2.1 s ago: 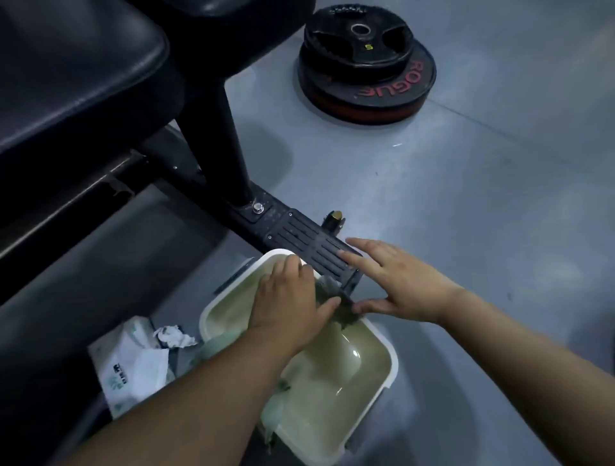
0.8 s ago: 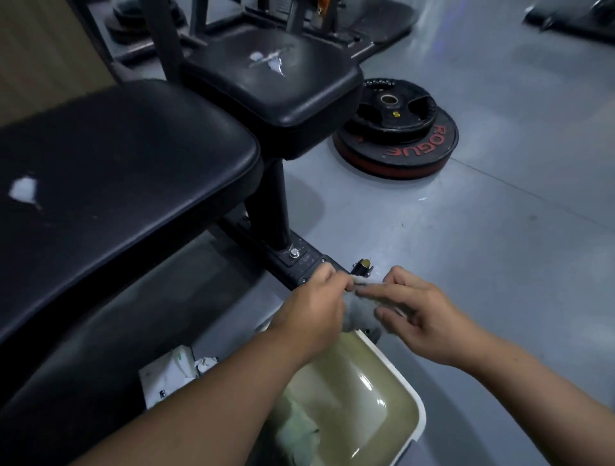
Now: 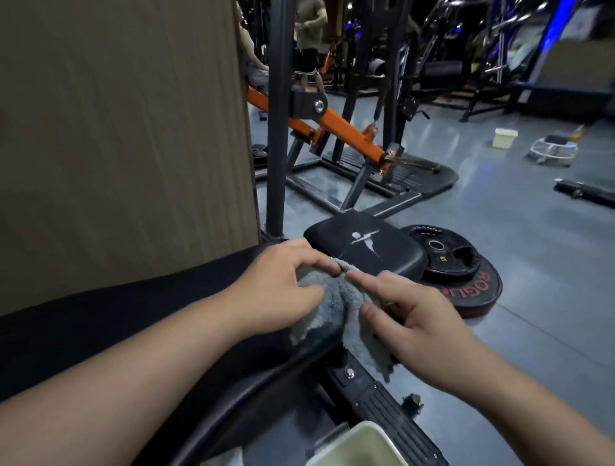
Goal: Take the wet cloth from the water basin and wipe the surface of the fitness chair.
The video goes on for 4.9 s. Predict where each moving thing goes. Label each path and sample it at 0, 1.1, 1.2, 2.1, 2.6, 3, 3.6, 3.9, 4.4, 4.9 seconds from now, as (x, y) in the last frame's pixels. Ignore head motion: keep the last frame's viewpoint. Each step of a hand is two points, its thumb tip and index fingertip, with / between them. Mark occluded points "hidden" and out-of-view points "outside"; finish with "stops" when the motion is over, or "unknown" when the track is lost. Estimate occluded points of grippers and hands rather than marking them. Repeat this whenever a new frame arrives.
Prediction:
grey cleaning cloth with ragged edges: (341, 312) (296, 285) (298, 284) (348, 241) (340, 244) (329, 239) (324, 234) (346, 254) (362, 249) (344, 245)
left hand: (319, 286)/(347, 274) (288, 306)/(259, 260) (289, 309)/(256, 261) (330, 284)/(284, 247) (331, 299)/(287, 249) stops
right hand: (360, 303)/(340, 271) (288, 311)/(290, 263) (296, 303)/(295, 266) (347, 255)/(346, 233) (338, 257)/(342, 229) (330, 256)/(335, 230) (319, 234)/(330, 215) (348, 272)/(352, 240) (351, 238)/(350, 217) (338, 271)/(337, 238)

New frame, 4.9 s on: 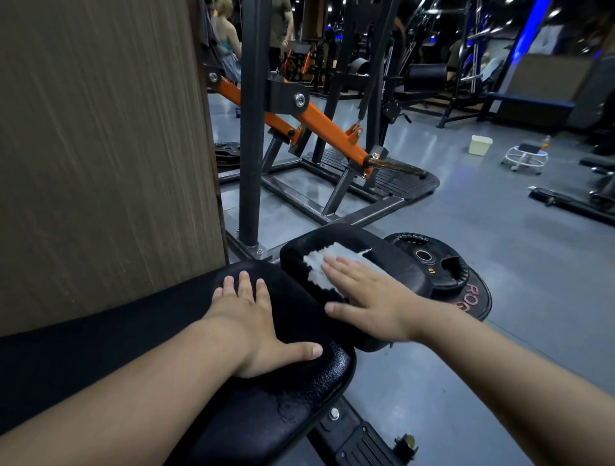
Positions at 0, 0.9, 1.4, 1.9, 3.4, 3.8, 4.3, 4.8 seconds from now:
grey cleaning cloth with ragged edges: (332, 270) (324, 264) (337, 259) (342, 232) (311, 238) (347, 234) (393, 264) (380, 287)
right hand: (325, 307)/(322, 260) (335, 275)/(318, 254) (346, 274)/(331, 249) (343, 245)/(340, 226) (312, 234)/(316, 238) (347, 233)/(353, 236) (394, 270)/(393, 260) (401, 301)/(392, 273)

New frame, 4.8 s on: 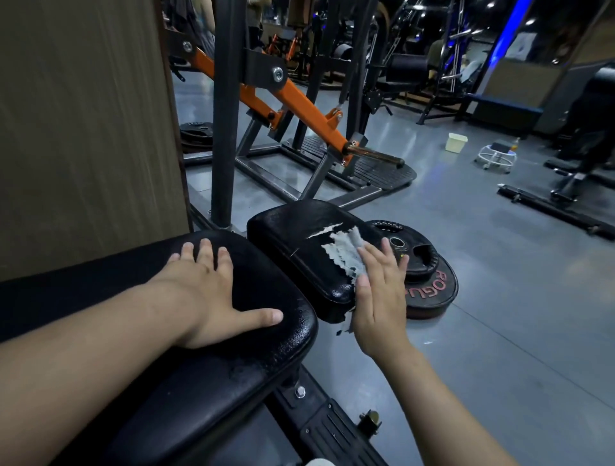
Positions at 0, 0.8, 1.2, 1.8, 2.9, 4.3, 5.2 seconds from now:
grey cleaning cloth with ragged edges: (348, 258) (356, 258) (348, 254) (283, 239) (299, 271) (219, 301) (154, 305)
left hand: (283, 312)/(224, 245) (284, 312)/(224, 245) (280, 312)/(223, 245) (280, 313)/(223, 244) (247, 306)/(203, 243) (148, 414)/(130, 273) (87, 453)/(64, 276)
right hand: (368, 271)/(360, 245) (362, 300)/(352, 241) (355, 301)/(346, 241) (283, 265)/(275, 220) (292, 233)/(290, 270) (214, 320)/(226, 260) (146, 327)/(162, 267)

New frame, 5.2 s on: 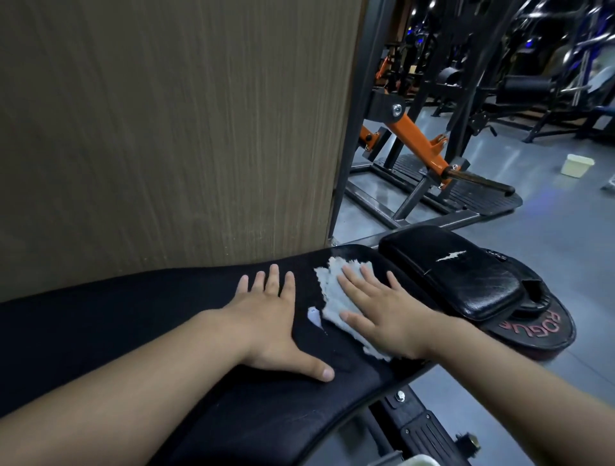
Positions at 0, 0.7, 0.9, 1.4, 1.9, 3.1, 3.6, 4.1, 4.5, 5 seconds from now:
grey cleaning cloth with ragged edges: (341, 296) (290, 281) (293, 298) (284, 353) (240, 290) (214, 296) (192, 371) (153, 438) (161, 302) (90, 437)
left hand: (331, 376)/(291, 268) (277, 386)/(247, 278) (279, 388)/(247, 280) (229, 412)/(203, 283) (210, 431)/(189, 298) (171, 439)/(157, 303) (155, 453)/(140, 311) outside/(50, 341) outside/(52, 339) outside/(38, 347)
right hand: (343, 309)/(341, 270) (286, 288)/(294, 249) (293, 314)/(296, 268) (277, 383)/(292, 315) (232, 299)/(247, 258) (195, 303)/(223, 259) (172, 404)/(197, 324) outside/(165, 374) (143, 317)/(173, 263) outside/(102, 382)

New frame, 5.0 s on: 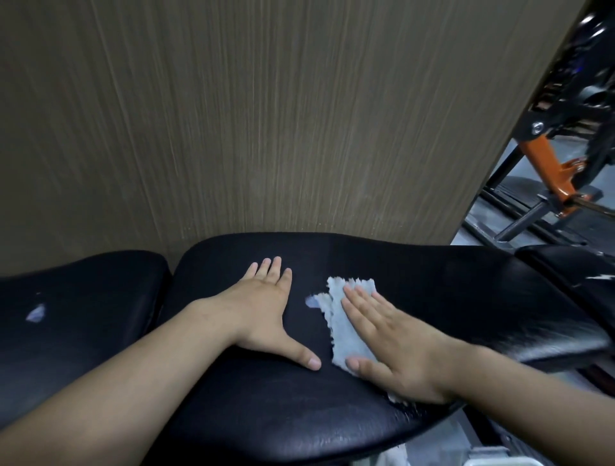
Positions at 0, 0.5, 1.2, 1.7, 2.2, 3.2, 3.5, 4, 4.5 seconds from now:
grey cleaning cloth with ragged edges: (346, 322) (319, 330) (292, 274) (272, 388) (256, 263) (201, 366) (214, 275) (172, 326) (159, 415)
left hand: (320, 366)/(290, 263) (271, 358)/(248, 254) (269, 360)/(246, 259) (231, 388)/(218, 274) (218, 395)/(212, 276) (147, 425)/(156, 291) (148, 424)/(155, 288) (139, 428)/(148, 293) outside/(119, 310)
right hand: (347, 358)/(344, 292) (307, 356)/(321, 285) (285, 293)/(296, 249) (255, 446)/(272, 337) (243, 278)/(258, 236) (187, 410)/(200, 312) (199, 294)/(216, 243) (158, 355)/(170, 288) outside/(166, 366)

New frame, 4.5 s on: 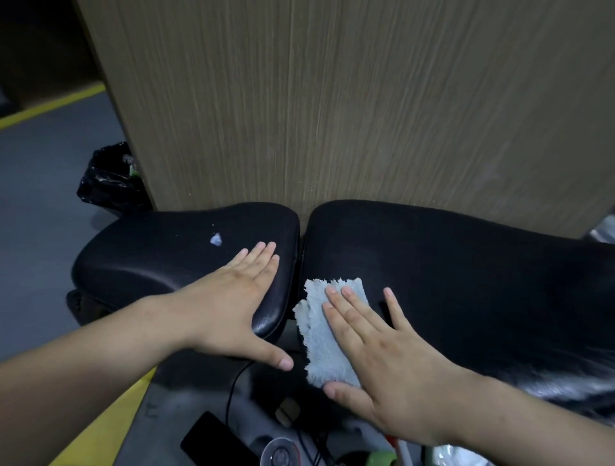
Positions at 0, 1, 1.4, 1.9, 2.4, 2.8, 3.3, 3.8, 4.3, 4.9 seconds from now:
grey cleaning cloth with ragged edges: (328, 331) (327, 226) (327, 227) (326, 220) (326, 210) (325, 217) (349, 215) (401, 219) (489, 232) (570, 252)
left hand: (293, 363)/(281, 246) (308, 334)/(287, 241) (316, 319)/(291, 240) (346, 302)/(310, 236) (354, 296)/(319, 234) (359, 292)/(320, 231) (386, 278)/(343, 216) (423, 255)/(386, 208) (505, 264)/(461, 215) (597, 287)/(538, 229)
right hand: (323, 376)/(328, 295) (318, 249)/(333, 212) (346, 239)/(335, 242) (331, 226)/(314, 205) (307, 210)/(340, 206) (324, 223)/(322, 197) (351, 220)/(354, 194) (406, 223)/(402, 198) (500, 235)/(483, 215) (584, 261)/(553, 234)

